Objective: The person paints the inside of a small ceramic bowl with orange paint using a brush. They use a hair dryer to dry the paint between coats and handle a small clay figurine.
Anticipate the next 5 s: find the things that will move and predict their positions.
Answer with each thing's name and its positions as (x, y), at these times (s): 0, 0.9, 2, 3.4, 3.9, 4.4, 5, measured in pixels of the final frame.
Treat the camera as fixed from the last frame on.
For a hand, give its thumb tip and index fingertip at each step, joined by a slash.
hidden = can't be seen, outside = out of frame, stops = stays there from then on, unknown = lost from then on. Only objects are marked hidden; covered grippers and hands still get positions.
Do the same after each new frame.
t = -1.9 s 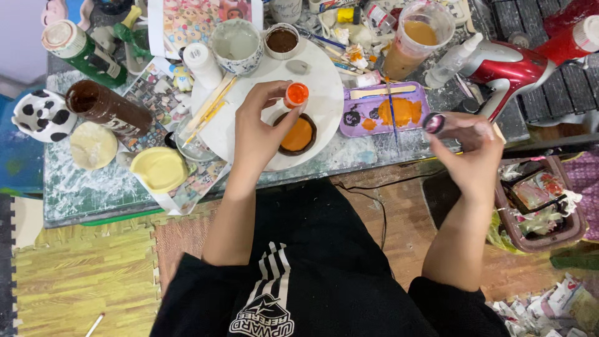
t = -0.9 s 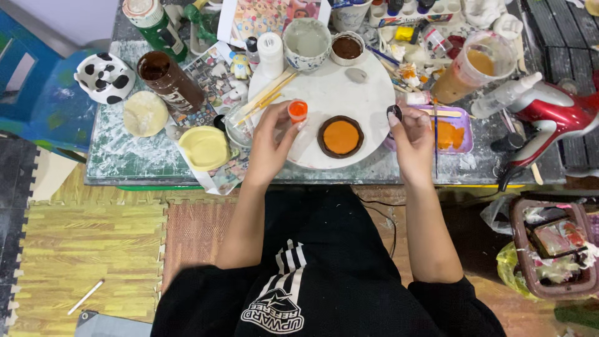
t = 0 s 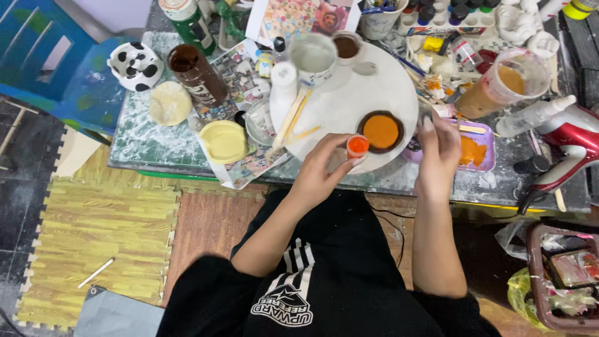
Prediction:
small orange paint bottle: (357, 146) (296, 118) (219, 132) (320, 153) (325, 160) (341, 146) (354, 105)
black paint bottle cap: (241, 118) (241, 118) (252, 109) (334, 156) (342, 164) (358, 153) (376, 110)
small dark purple-stained cap: (424, 117) (398, 145) hidden (374, 145) stops
left hand: (357, 163)/(354, 137) (300, 133)/(290, 111) (221, 140)/(214, 126) (312, 152)/(316, 146) (319, 135)/(323, 168) (324, 127)/(330, 134) (344, 81)/(341, 84)
right hand: (429, 127)/(434, 120) (389, 155)/(403, 144) (258, 121)/(254, 95) (345, 168)/(336, 148) (359, 174)/(347, 167) (362, 176)/(355, 143) (379, 126)/(376, 100)

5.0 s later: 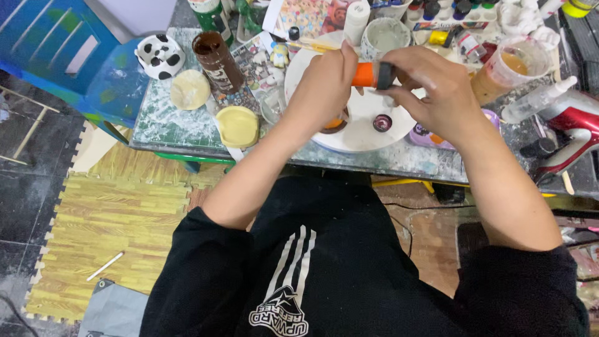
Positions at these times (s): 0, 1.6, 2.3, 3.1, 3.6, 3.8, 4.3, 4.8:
small orange paint bottle: (364, 75) hidden hidden (444, 19) stops
black paint bottle cap: (385, 76) hidden hidden (447, 14) stops
brown paint jar: (218, 64) (218, 64) (218, 64) (225, 63) (245, 50) (251, 72) (219, 61) (211, 55)
white jar lid with brown inside: (410, 77) (410, 77) (410, 77) (410, 77) (427, 89) (422, 90) (419, 81) (419, 81)
left hand: (355, 54)/(351, 61) (303, 5)/outside (225, 100)/(188, 81) (245, 77)/(215, 65) (271, 72)/(231, 49) (276, 88)/(240, 61) (246, 76)/(209, 65) (233, 65)/(200, 59)

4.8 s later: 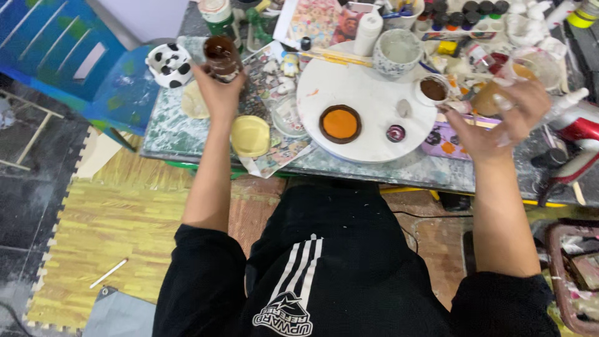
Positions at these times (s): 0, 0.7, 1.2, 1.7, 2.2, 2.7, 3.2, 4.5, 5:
crumpled paint-stained tissue: hidden hidden hidden hidden hidden hidden (498, 72) (508, 92) (543, 91)
left hand: (243, 70)/(211, 64) (274, 86)/(247, 55) (318, 109)/(300, 89) (335, 133)/(306, 107) (449, 60)/(454, 51) (444, 51)/(444, 52) (490, 63)/(491, 57) (490, 86)/(494, 87) (517, 92)/(536, 89)
right hand: (446, 114)/(500, 107) (487, 116)/(506, 128) (445, 146)/(451, 136) (478, 121)/(490, 115) (480, 108)/(489, 97) (485, 116)/(494, 108) (483, 104)/(518, 94) (512, 97)/(560, 78) (523, 95)/(563, 83)

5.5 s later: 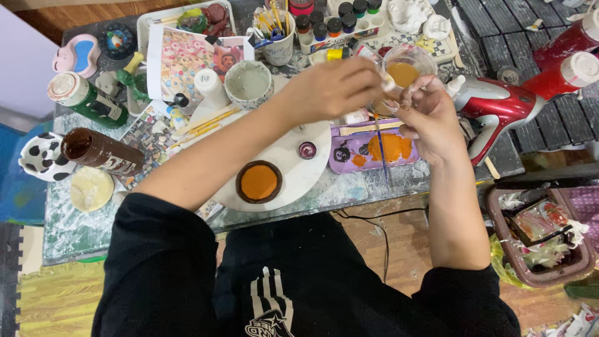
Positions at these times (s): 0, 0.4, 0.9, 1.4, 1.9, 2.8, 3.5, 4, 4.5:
crumpled paint-stained tissue: (387, 83) (390, 96) (383, 125) (328, 171) (287, 176) (308, 167) (320, 205) (322, 203) (368, 74)
left hand: (358, 97)/(370, 87) (367, 111)/(382, 100) (357, 135)/(375, 127) (308, 173)/(314, 166) (285, 178)/(288, 171) (299, 174)/(298, 158) (312, 213)/(314, 202) (312, 212)/(318, 205) (348, 84)/(355, 77)
right hand: (397, 110)/(416, 88) (394, 107)/(407, 98) (375, 132)/(397, 117) (327, 163)/(350, 152) (308, 170)/(343, 155) (321, 206)/(336, 179) (323, 203)/(345, 170) (322, 192)/(357, 155) (410, 186)/(464, 157)

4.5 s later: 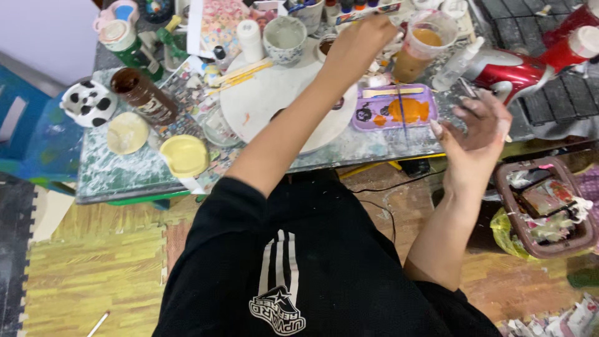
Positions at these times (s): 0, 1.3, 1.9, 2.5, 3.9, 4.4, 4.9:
small dark purple-stained cap: (338, 103) (338, 103) (338, 103) (338, 103) (356, 94) (338, 102) (316, 126)
left hand: (379, 43)/(386, 38) (272, 146)/(247, 103) (292, 149)/(256, 103) (292, 137)/(252, 101) (224, 130)/(216, 115) (227, 124)/(212, 112) (229, 123)/(215, 109)
right hand: (432, 128)/(483, 99) (344, 121)/(358, 95) (340, 98)/(365, 71) (348, 73)/(377, 47) (353, 103)/(377, 91) (335, 111)/(363, 90) (353, 103)/(377, 81)

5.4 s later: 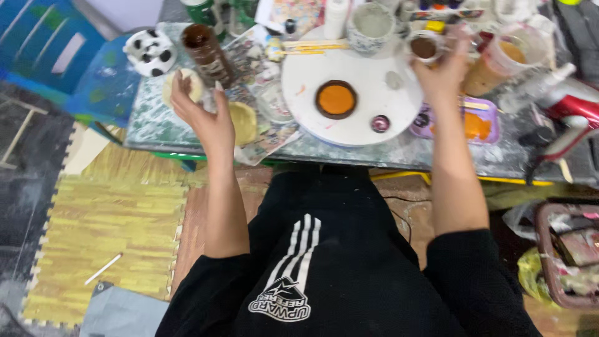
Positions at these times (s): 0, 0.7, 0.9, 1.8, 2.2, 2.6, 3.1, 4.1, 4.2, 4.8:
brown paint jar: (209, 56) (224, 32) (256, 38) (270, 90) (268, 79) (263, 67) (254, 57) (252, 34) (252, 35) (244, 43)
white jar lid with brown inside: (424, 48) (301, 18) (296, 14) (288, 47) (296, 43) (292, 32) (276, 21) outside (264, 1) (247, 7)
left hand: (223, 93)/(183, 76) (240, 49)/(209, 22) (268, 62)/(239, 21) (278, 101)/(294, 82) (281, 92)/(289, 72) (278, 84)/(281, 59) (269, 78)/(268, 43) (267, 58)/(252, 5) (266, 58)/(251, 8) (259, 57)/outside
right hand: (412, 60)/(449, 26) (313, 52)/outside (308, 47)/outside (331, 63)/(299, 61) (308, 82)/(288, 10) (305, 67)/(287, 16) (301, 43)/(274, 3) (269, 29)/outside (269, 28)/outside (254, 33)/outside

